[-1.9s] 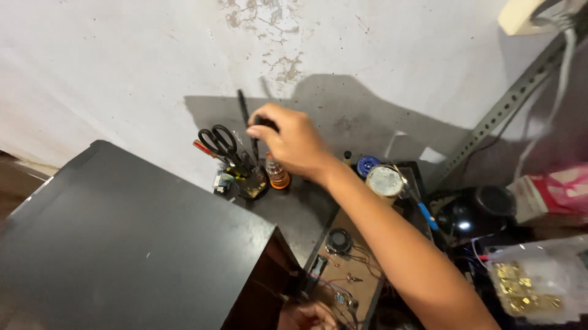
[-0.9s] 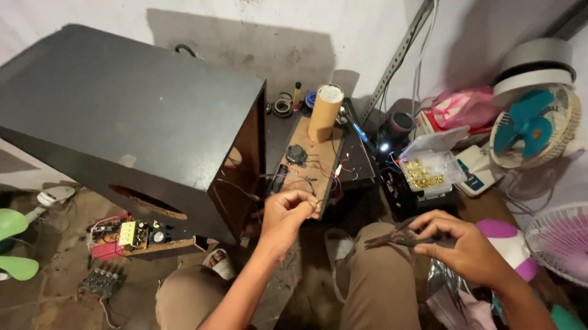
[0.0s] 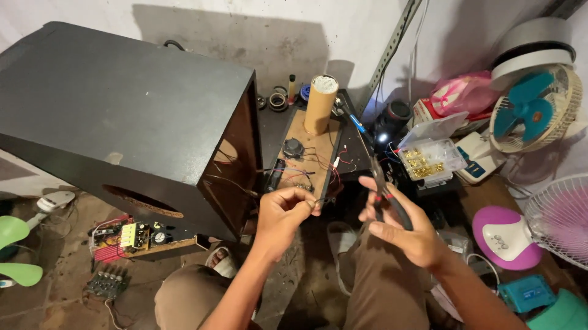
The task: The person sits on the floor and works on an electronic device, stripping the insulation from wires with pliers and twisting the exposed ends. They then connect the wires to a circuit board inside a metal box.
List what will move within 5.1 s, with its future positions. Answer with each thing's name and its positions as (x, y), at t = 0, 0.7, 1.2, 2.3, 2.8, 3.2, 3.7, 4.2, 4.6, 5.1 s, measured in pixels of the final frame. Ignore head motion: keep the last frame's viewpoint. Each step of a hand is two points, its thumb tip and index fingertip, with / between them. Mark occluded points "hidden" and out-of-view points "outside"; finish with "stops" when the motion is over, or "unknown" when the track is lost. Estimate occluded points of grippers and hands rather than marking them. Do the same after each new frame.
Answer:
pliers with black and red handles: (386, 194) (364, 216) (349, 217) (344, 211) (342, 211) (351, 192) (342, 198) (343, 200) (343, 201) (345, 196)
right hand: (372, 231)/(368, 184) (337, 222)/(348, 212) (333, 223)/(335, 210) (343, 211)/(340, 209) (340, 211)/(336, 211) (331, 197)/(329, 196) (324, 202)/(322, 204) (328, 203)/(326, 204) (331, 201)/(329, 204) (329, 199)/(328, 196)

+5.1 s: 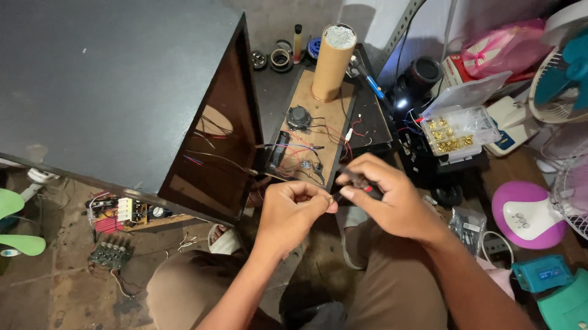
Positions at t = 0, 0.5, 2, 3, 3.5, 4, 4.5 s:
pliers with black and red handles: (364, 185) (361, 211) (355, 208) (355, 209) (353, 209) (354, 205) (353, 204)
thin black wire with brass terminal: (334, 196) (333, 190) (327, 188) (327, 187) (326, 187) stops
left hand: (328, 200)/(336, 199) (322, 197)/(331, 199) (320, 194)/(325, 199) (321, 192)/(326, 196) (319, 191)/(324, 196) (320, 191)/(324, 194) (321, 191)/(319, 194)
right hand: (344, 188)/(342, 185) (354, 216)/(354, 210) (346, 210)/(341, 207) (345, 212)/(345, 219) (344, 211)/(343, 214) (348, 211)/(341, 221) (344, 208)/(343, 224)

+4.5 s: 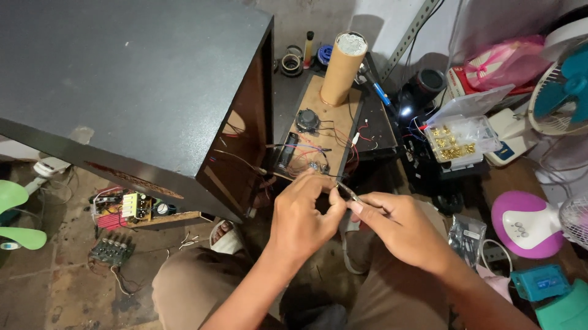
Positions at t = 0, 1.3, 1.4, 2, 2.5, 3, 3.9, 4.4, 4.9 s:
pliers with black and red handles: (362, 203) (355, 203) (355, 203) (356, 202) (353, 199) (349, 192) (352, 191) (356, 191) (357, 191)
left hand: (333, 188)/(332, 191) (329, 192)/(331, 195) (329, 191)/(331, 196) (328, 188)/(333, 187) (330, 189)/(335, 188) (325, 184)/(330, 183) (330, 182)/(333, 180) (329, 176)/(332, 174) (335, 179)/(337, 178)
right hand: (354, 207)/(351, 222) (349, 208)/(351, 221) (350, 208)/(351, 219) (350, 203)/(346, 210) (347, 201)/(347, 207) (338, 191)/(345, 201) (341, 189)/(346, 194) (344, 188)/(344, 188) (345, 189)/(346, 188)

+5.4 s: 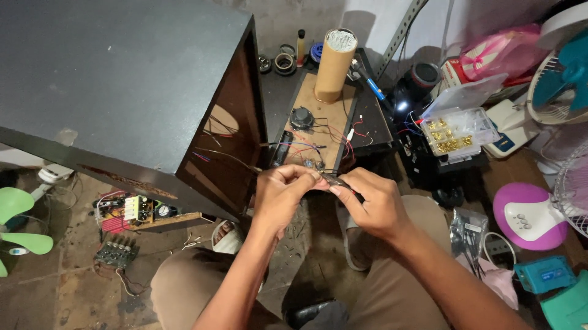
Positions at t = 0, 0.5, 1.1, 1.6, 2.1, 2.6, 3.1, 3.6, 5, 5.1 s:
right hand: (334, 186)/(335, 187) (335, 185)/(337, 190) (336, 185)/(339, 192) (337, 184)/(341, 190) (338, 182)/(335, 190) (338, 182)/(336, 191) (333, 183)/(335, 191) (333, 185)/(337, 191) (335, 180)/(343, 193) (335, 179)/(345, 194)

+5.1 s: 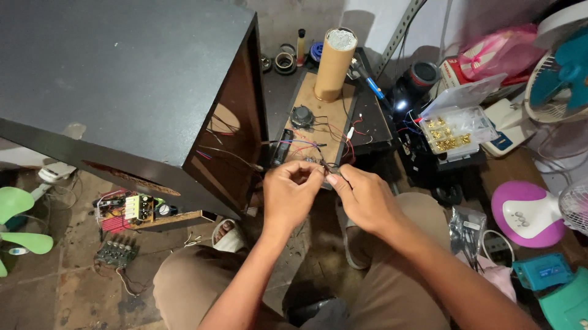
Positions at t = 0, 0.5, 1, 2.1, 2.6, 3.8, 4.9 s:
pliers with black and red handles: (342, 177) (339, 175) (339, 176) (341, 176) (341, 177) (325, 178) (337, 178)
left hand: (321, 171)/(323, 169) (319, 170)/(321, 169) (320, 170)/(321, 168) (321, 169)/(323, 164) (322, 169)/(323, 165) (347, 187)/(344, 194) (320, 168)/(322, 161)
right hand: (335, 175)/(345, 190) (330, 172)/(342, 187) (327, 174)/(337, 181) (330, 172)/(343, 185) (328, 172)/(343, 185) (315, 188)/(318, 207) (330, 176)/(340, 187)

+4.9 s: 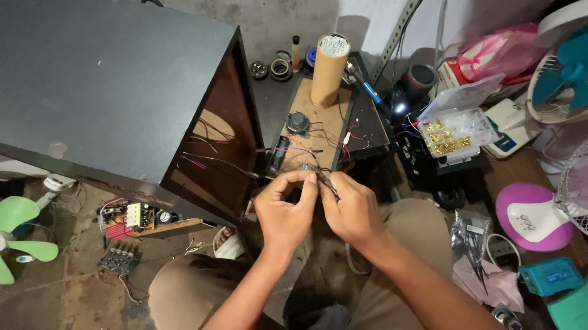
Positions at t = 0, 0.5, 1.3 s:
left hand: (310, 177)/(312, 170) (311, 177)/(316, 170) (340, 200)/(337, 203)
right hand: (323, 184)/(332, 195) (323, 181)/(326, 201) (310, 198)/(311, 214)

